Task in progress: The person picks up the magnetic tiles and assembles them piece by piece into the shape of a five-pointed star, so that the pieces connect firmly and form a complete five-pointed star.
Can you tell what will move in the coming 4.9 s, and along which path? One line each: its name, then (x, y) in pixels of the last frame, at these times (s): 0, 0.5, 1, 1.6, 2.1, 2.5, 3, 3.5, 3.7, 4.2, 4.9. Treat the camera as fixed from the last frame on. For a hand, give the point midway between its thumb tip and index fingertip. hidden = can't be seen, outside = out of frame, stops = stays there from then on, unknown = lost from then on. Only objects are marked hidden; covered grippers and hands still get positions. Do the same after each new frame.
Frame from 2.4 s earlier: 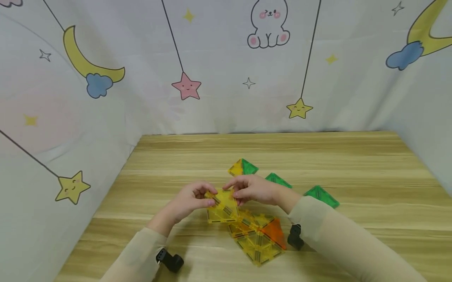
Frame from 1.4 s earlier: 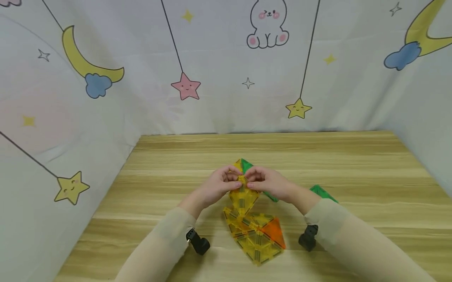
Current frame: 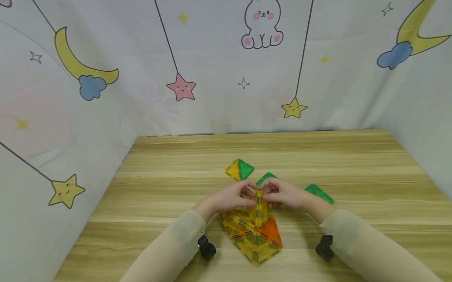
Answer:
yellow magnetic tile pair: (258, 211) (255, 211) (254, 211) (236, 204) (224, 204) (214, 204) (208, 202) (204, 198) stops
yellow and orange magnetic tile base: (255, 237) (255, 237) (252, 238) (246, 228) (239, 222) (230, 220) (223, 217) (219, 215) (218, 215) (227, 221) (227, 221)
green magnetic tile pair: (267, 179) (267, 179) (267, 179) (267, 179) (267, 179) (267, 179) (270, 186) (270, 191) (268, 194) (267, 194) (267, 199)
left hand: (253, 195) (249, 196) (249, 197) (224, 193) (210, 195) (201, 195) (195, 192) (192, 190) (192, 190) (198, 182) (256, 190)
right hand: (257, 192) (253, 192) (258, 186) (263, 184) (266, 183) (271, 181) (270, 186) (268, 189) (267, 192) (266, 193) (265, 197)

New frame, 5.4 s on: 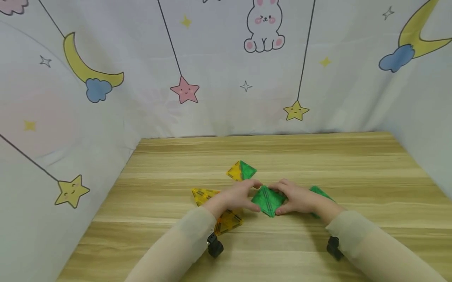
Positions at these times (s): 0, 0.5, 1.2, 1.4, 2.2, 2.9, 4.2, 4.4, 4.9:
green magnetic tile pair: (268, 201) (268, 201) (267, 202) (268, 202) (266, 203) (264, 195) (236, 184) (234, 184) (226, 185)
left hand: (257, 195) (256, 198) (255, 198) (256, 198) (256, 199) (253, 183) (229, 170) (226, 170) (223, 170)
right hand: (266, 198) (267, 198) (265, 197) (267, 198) (264, 192) (260, 185) (235, 176) (232, 176) (227, 176)

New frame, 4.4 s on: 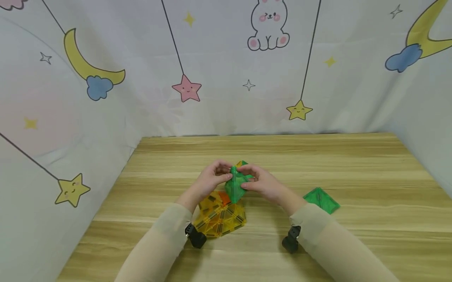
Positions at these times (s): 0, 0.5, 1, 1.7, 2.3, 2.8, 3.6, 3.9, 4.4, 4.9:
green magnetic tile pair: (237, 185) (228, 186) (229, 192) stops
green magnetic tile pair: (321, 201) (321, 201) (321, 201) (321, 201) (321, 201) (316, 204) (292, 206) (288, 207) (281, 210) (282, 209)
left hand: (229, 170) (225, 170) (227, 177) (222, 178) (215, 180) (212, 180) (231, 181) (247, 190) (266, 204) (268, 205)
right hand: (235, 176) (229, 176) (232, 185) (243, 185) (285, 187) (308, 196) (287, 200) (282, 200) (274, 200) (280, 204)

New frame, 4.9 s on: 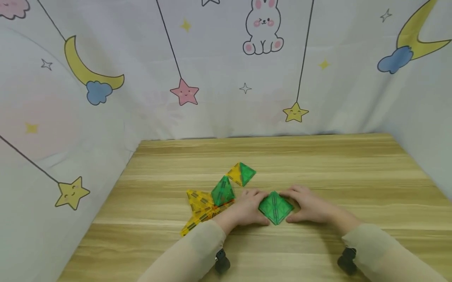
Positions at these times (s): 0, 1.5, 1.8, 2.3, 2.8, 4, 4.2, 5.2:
green magnetic tile pair: (275, 208) (272, 208) (271, 210) (263, 206) (249, 201) (242, 190) (241, 191) (237, 213)
left hand: (265, 205) (263, 204) (263, 204) (255, 191) (239, 187) (229, 185) (228, 187) (223, 207)
right hand: (277, 205) (271, 198) (269, 192) (265, 190) (253, 187) (244, 186) (244, 187) (238, 208)

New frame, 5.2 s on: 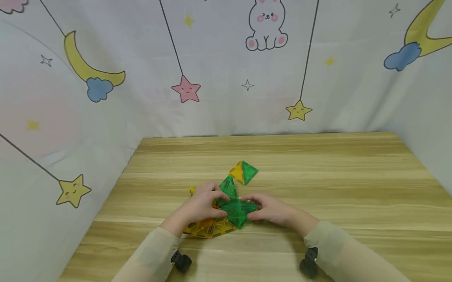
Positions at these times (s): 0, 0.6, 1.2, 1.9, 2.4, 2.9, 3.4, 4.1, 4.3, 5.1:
yellow and green magnetic tile pair: (244, 172) (244, 172) (244, 172) (245, 173) (257, 182) (264, 188) (274, 196) (273, 197) (275, 204) (281, 215)
left hand: (225, 207) (224, 208) (222, 208) (221, 208) (221, 208) (222, 208) (227, 203) (250, 191) (258, 196) (270, 210)
right hand: (240, 207) (239, 206) (247, 185) (248, 182) (261, 192) (269, 199) (280, 208) (269, 194) (270, 201) (281, 210)

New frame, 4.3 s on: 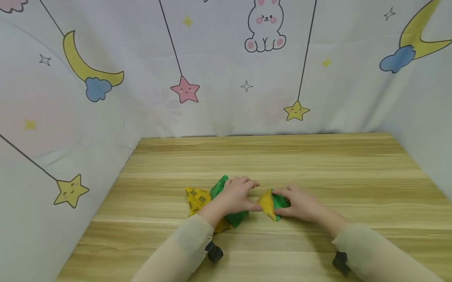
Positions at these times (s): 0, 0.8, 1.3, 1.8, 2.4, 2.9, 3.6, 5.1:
yellow and green magnetic tile pair: (273, 204) (279, 214) (280, 212) (280, 211) (279, 209) (279, 207) (274, 198) (227, 206)
left hand: (257, 195) (269, 210) (268, 208) (268, 207) (267, 206) (267, 205) (266, 186) (218, 191)
right hand: (268, 201) (279, 210) (284, 208) (282, 208) (281, 206) (280, 198) (277, 188) (232, 209)

